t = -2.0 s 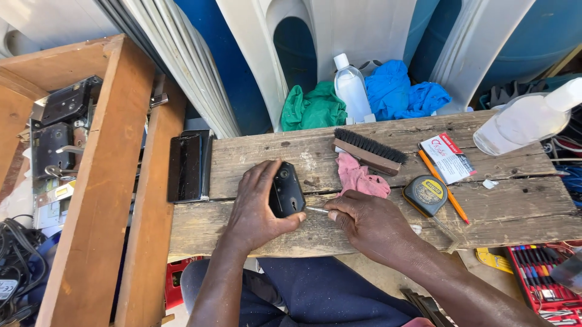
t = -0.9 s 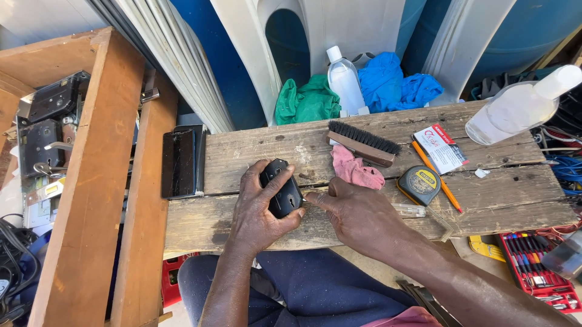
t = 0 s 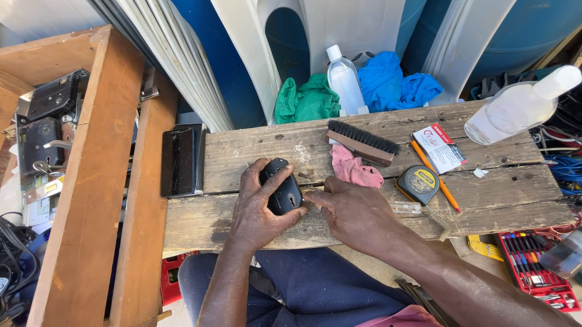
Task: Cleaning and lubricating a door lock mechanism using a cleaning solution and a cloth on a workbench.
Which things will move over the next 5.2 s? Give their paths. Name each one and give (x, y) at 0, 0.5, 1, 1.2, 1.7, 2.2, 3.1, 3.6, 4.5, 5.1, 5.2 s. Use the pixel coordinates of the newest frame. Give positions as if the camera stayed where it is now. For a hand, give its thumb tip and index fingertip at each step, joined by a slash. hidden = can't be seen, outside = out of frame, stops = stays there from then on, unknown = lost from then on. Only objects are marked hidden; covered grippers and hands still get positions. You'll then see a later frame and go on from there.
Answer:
clear-handled screwdriver: (362, 203) (348, 207) (339, 201) (339, 197) (341, 198) (345, 196) (351, 194) (346, 198) stops
left hand: (302, 208)/(292, 164) (304, 210)/(293, 165) (307, 214)/(276, 147) (304, 218)/(276, 148) (304, 221)/(278, 151) (302, 223)/(276, 152) (301, 219)/(278, 151) (301, 221)/(279, 151) (303, 221)/(278, 151) (302, 217)/(282, 152) (304, 216)/(283, 153)
right hand: (325, 203)/(304, 196) (327, 200)/(307, 193) (319, 189)/(319, 180) (316, 182)/(317, 172) (322, 186)/(320, 177) (321, 188)/(307, 181) (318, 187)/(301, 182) (314, 185)/(315, 178) (312, 187)/(309, 173) (305, 197)/(309, 195) (306, 197)/(310, 196)

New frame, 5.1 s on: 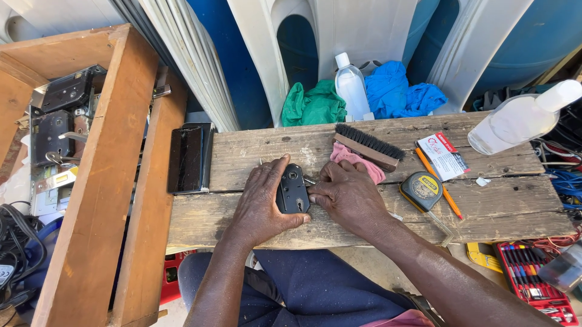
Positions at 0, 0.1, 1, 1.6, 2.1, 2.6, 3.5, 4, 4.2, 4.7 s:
black lock cover plate: (293, 190) (293, 189) (287, 185) (259, 173) (237, 185) (234, 187) (229, 192) (224, 192) stops
left hand: (308, 216)/(290, 152) (310, 216)/(291, 153) (305, 222)/(269, 151) (268, 206)/(243, 148) (251, 213)/(216, 163) (242, 208)/(217, 167) (226, 210)/(217, 167) (207, 214)/(215, 167) (207, 214)/(217, 167) (206, 214)/(224, 170)
right hand: (312, 197)/(314, 195) (312, 198)/(316, 197) (313, 198)/(317, 197) (314, 198)/(315, 196) (354, 165)/(345, 158) (419, 138)/(413, 130) (414, 155)/(408, 149) (414, 159)/(408, 152) stops

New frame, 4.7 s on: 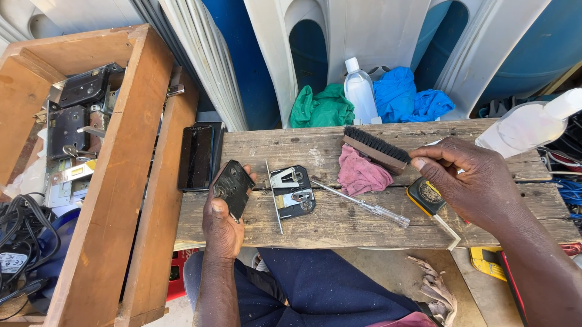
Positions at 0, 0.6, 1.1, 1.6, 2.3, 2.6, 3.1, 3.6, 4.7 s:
clear plastic bottle with white cap: (525, 127) (525, 127) (525, 127) (525, 127) (525, 127) (525, 127) (544, 107) (374, 162) (330, 172)
right hand: (417, 163)/(412, 156) (413, 164)/(407, 157) (416, 161)/(409, 154) (412, 164)/(406, 158) (480, 157)/(474, 142) (479, 164)/(483, 164) (515, 117)/(535, 103) (390, 172)/(365, 133) (340, 177)/(331, 153)

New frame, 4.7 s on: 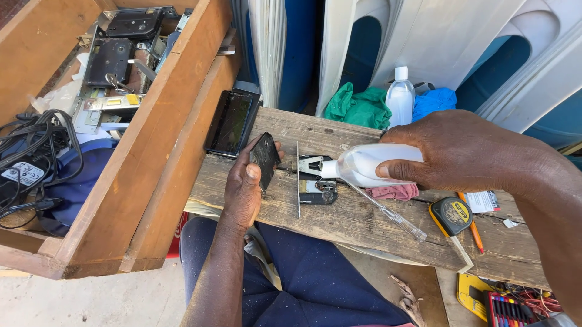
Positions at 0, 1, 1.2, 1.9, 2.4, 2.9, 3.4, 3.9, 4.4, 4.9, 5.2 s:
clear plastic bottle with white cap: (380, 165) (384, 163) (382, 163) (370, 162) (371, 150) (368, 147) (369, 155) (360, 154) (349, 151) (346, 148) (358, 173)
right hand: (386, 173)/(377, 150) (388, 170)/(382, 146) (389, 172)/(378, 144) (373, 168)/(368, 148) (373, 154)/(372, 134) (368, 150)/(375, 144) (371, 159)/(369, 143) (362, 158)/(359, 142) (348, 152)/(349, 138) (348, 150)/(348, 139) (361, 175)/(358, 163)

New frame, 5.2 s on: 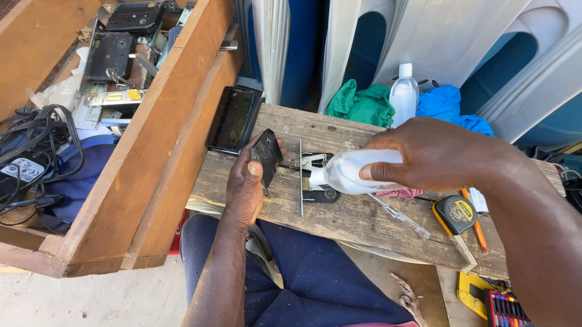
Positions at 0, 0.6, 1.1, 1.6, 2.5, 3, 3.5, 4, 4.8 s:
clear plastic bottle with white cap: (364, 172) (355, 175) (354, 174) (355, 169) (380, 175) (383, 175) (376, 166) (381, 169) (387, 173)
right hand: (367, 174)/(363, 161) (356, 176)/(356, 158) (356, 175)/(354, 153) (346, 169)/(350, 148) (383, 175)/(377, 158) (388, 175)/(380, 154) (378, 166)/(372, 155) (385, 171)/(377, 150) (393, 174)/(381, 151)

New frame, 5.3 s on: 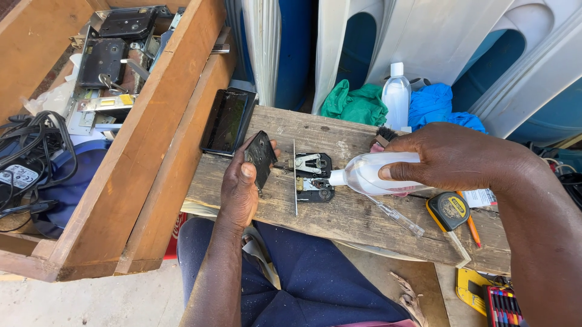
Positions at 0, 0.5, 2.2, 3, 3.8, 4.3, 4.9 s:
black lock cover plate: (260, 159) (260, 160) (307, 173) (336, 179) (334, 176) (325, 172) (320, 174)
clear plastic bottle with white cap: (382, 174) (381, 174) (539, 170) stops
left hand: (249, 169)/(261, 137) (250, 169)/(261, 137) (324, 208)/(297, 140) (342, 223)/(340, 134) (338, 217)/(324, 129) (286, 176)/(290, 156) (295, 179)/(296, 163)
right hand: (387, 174)/(379, 153) (387, 173)/(377, 157) outside (344, 213)/(330, 143) (341, 213)/(327, 147) (329, 203)/(325, 144) (323, 204)/(320, 147)

